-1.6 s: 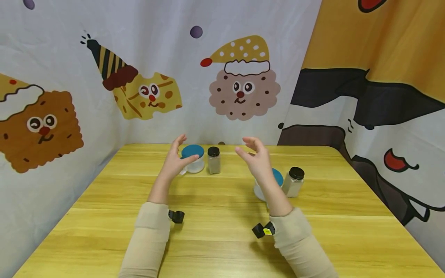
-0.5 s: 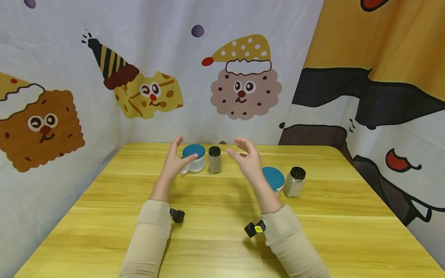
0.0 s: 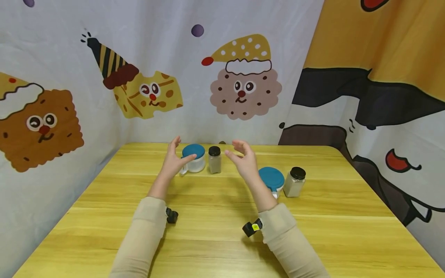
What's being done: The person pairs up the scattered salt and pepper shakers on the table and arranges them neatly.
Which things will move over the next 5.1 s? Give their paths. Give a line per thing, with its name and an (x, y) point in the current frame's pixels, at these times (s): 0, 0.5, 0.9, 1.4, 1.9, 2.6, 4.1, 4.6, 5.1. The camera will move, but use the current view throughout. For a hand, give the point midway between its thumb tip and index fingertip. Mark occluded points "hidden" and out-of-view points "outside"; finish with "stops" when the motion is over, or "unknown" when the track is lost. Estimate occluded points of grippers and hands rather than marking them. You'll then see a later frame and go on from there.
right hand: (230, 146) (229, 145) (228, 144) (225, 144) (222, 146) (218, 147) (214, 148) stops

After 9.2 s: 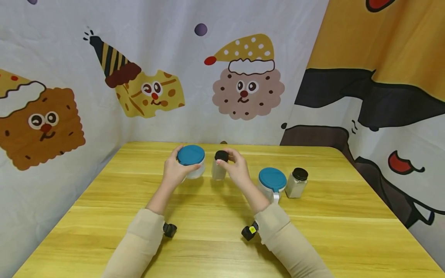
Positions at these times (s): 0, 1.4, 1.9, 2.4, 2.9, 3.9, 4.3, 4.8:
white seasoning cup with blue lid: (192, 161) (191, 166) (191, 170) (191, 173) (191, 175) (191, 179) stops
glass shaker with black cap: (220, 165) (220, 170) (220, 172) (219, 174) (219, 175) stops
left hand: (192, 155) (191, 160) (191, 163) (190, 165) (190, 168) (191, 171) stops
right hand: (221, 155) (220, 161) (221, 164) (219, 165) (219, 166) stops

